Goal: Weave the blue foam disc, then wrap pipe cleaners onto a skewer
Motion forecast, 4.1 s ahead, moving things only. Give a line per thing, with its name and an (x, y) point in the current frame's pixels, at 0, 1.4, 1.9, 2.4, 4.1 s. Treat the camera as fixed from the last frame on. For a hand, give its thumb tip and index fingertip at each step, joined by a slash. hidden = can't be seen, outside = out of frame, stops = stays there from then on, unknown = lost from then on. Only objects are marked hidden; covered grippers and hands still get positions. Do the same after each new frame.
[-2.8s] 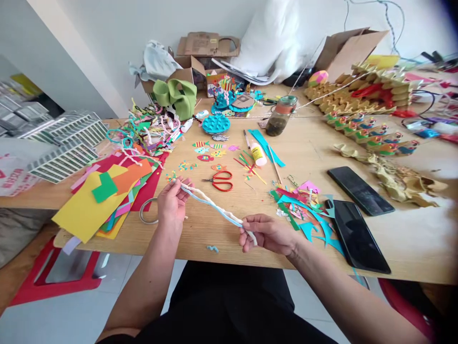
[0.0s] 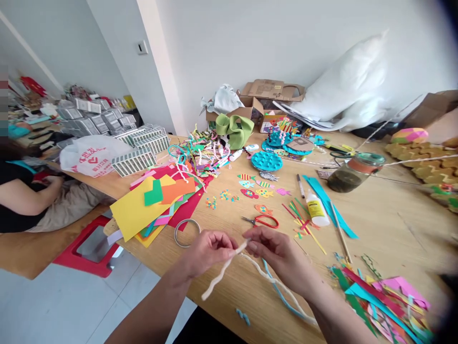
short cream pipe cleaner: (223, 269) hidden (240, 257) (229, 245) (220, 242)
left hand: (236, 251)/(231, 253) (239, 270)/(240, 272) (241, 262)/(240, 266) (223, 251)/(224, 259) (199, 246)/(200, 254)

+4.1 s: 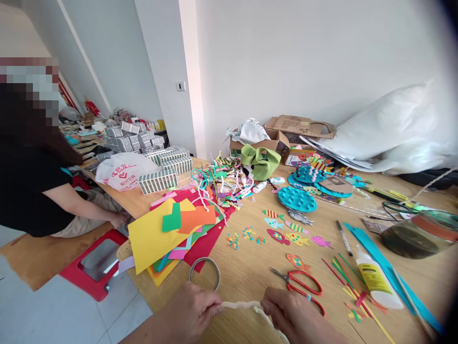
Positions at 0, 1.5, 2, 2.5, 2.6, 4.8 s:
short cream pipe cleaner: (247, 305) (239, 298) stops
short cream pipe cleaner: hidden hidden (232, 196) (233, 221) (235, 227) (257, 284)
left hand: (221, 307)/(220, 317) (219, 171)/(221, 168) (220, 182)/(221, 180) (223, 202)/(223, 198) (224, 207)/(223, 206) (203, 191)/(202, 194)
right hand: (261, 297)/(268, 321) (277, 280)/(271, 284) (243, 209)/(240, 206) (253, 239)/(249, 243) (256, 243)/(251, 245) (281, 292)/(281, 309)

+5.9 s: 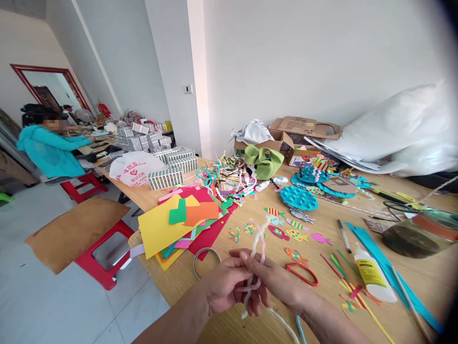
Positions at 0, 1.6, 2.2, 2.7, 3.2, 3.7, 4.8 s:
short cream pipe cleaner: (239, 284) (239, 284) (239, 284) (239, 284) (239, 284) (279, 302) (315, 278)
bunch of pink and white pipe cleaners: (256, 258) hidden (292, 244) (346, 330) outside outside (382, 333)
pale pink pipe cleaner: hidden (193, 169) (239, 255) (276, 268) (378, 305) (425, 333) hidden
left hand: (258, 266)/(264, 282) (189, 169)/(190, 171) (223, 238)/(228, 242) (259, 241)/(263, 244) (243, 275)/(243, 270) (273, 292)/(274, 293) (335, 284)/(344, 288)

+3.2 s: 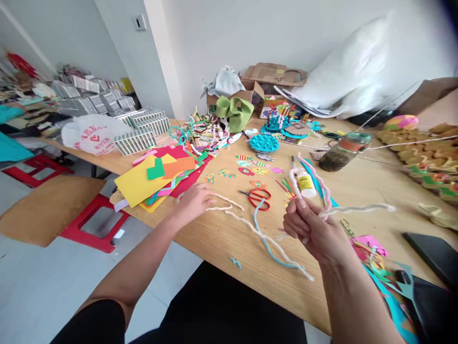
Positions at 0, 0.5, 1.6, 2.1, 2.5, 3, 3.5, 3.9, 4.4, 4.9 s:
short cream pipe cleaner: (219, 208) (240, 205) (264, 184) (266, 178) (262, 182) (284, 194) (280, 194) stops
bunch of pink and white pipe cleaners: (326, 208) (332, 202) (297, 200) (291, 200) (283, 205) (301, 195) (322, 193) (326, 195) stops
pale pink pipe cleaner: (296, 182) (316, 186) hidden hidden hidden hidden (290, 204) (297, 204) (298, 204) (301, 204)
left hand: (216, 199)/(216, 197) (234, 198)/(237, 201) (275, 181)/(281, 185) (281, 187)/(287, 188) (274, 187)/(280, 192) (291, 206)/(297, 218) (291, 209)/(294, 217) (292, 209)/(295, 216) (288, 207)/(292, 216) (292, 210)/(290, 219)
right hand: (297, 201)/(292, 215) (304, 199)/(293, 205) (284, 206)/(273, 218) (285, 205)/(280, 220) (275, 209)/(273, 224) (294, 201)/(287, 209) (303, 198)/(298, 202) (296, 203)/(296, 212) (300, 201)/(297, 210) (297, 205)/(296, 217)

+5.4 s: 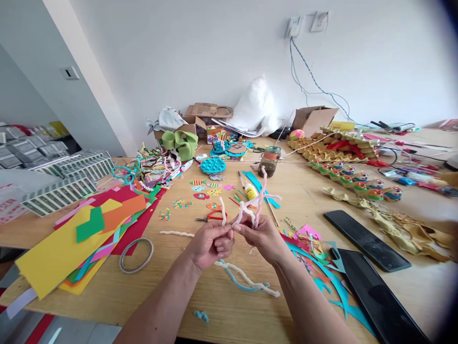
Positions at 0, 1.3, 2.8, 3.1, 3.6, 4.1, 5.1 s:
short cream pipe cleaner: (223, 212) (230, 221) hidden hidden hidden hidden hidden
pale pink pipe cleaner: (237, 220) (240, 223) (231, 210) (232, 209) (234, 220) (239, 225) (239, 221)
left hand: (231, 225)/(230, 237) (239, 234)/(247, 235) (233, 226)/(239, 232) (233, 226)/(237, 235) (238, 227)/(244, 236) (243, 236)/(243, 249) (238, 231)/(241, 243)
right hand: (234, 226)/(233, 230) (243, 213)/(249, 221) (241, 213)/(241, 217) (239, 214)/(238, 218) (234, 218)/(242, 231) (238, 223)/(246, 228) (248, 216)/(242, 214)

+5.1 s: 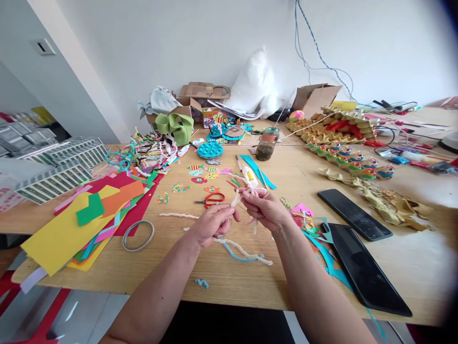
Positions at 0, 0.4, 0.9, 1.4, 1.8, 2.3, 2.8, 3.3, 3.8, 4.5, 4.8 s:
bunch of pink and white pipe cleaners: (250, 188) (248, 187) (250, 188) (252, 187) (251, 189) (248, 196) (239, 187) (222, 195) (213, 199) (201, 192) (198, 193)
pale pink pipe cleaner: (235, 200) (237, 203) (237, 208) (239, 206) (236, 224) (234, 216) (221, 189) hidden hidden hidden hidden
left hand: (235, 209)/(237, 220) (239, 213)/(239, 225) (236, 208)/(246, 223) (240, 212)/(243, 225) (245, 220)/(247, 226) (247, 215)/(248, 230) (225, 198)/(236, 210) (226, 196)/(235, 201) (204, 185)/(211, 191) (192, 182)/(199, 186) (190, 182)/(197, 188)
right hand: (244, 195)/(238, 193) (241, 192)/(244, 202) (241, 195)/(243, 202) (243, 195)/(244, 197) (243, 199)/(246, 204) (238, 203)/(238, 209) (245, 192)/(245, 194) (225, 202)/(228, 211) (229, 207)/(227, 217) (232, 209)/(235, 216) (227, 212)/(238, 217)

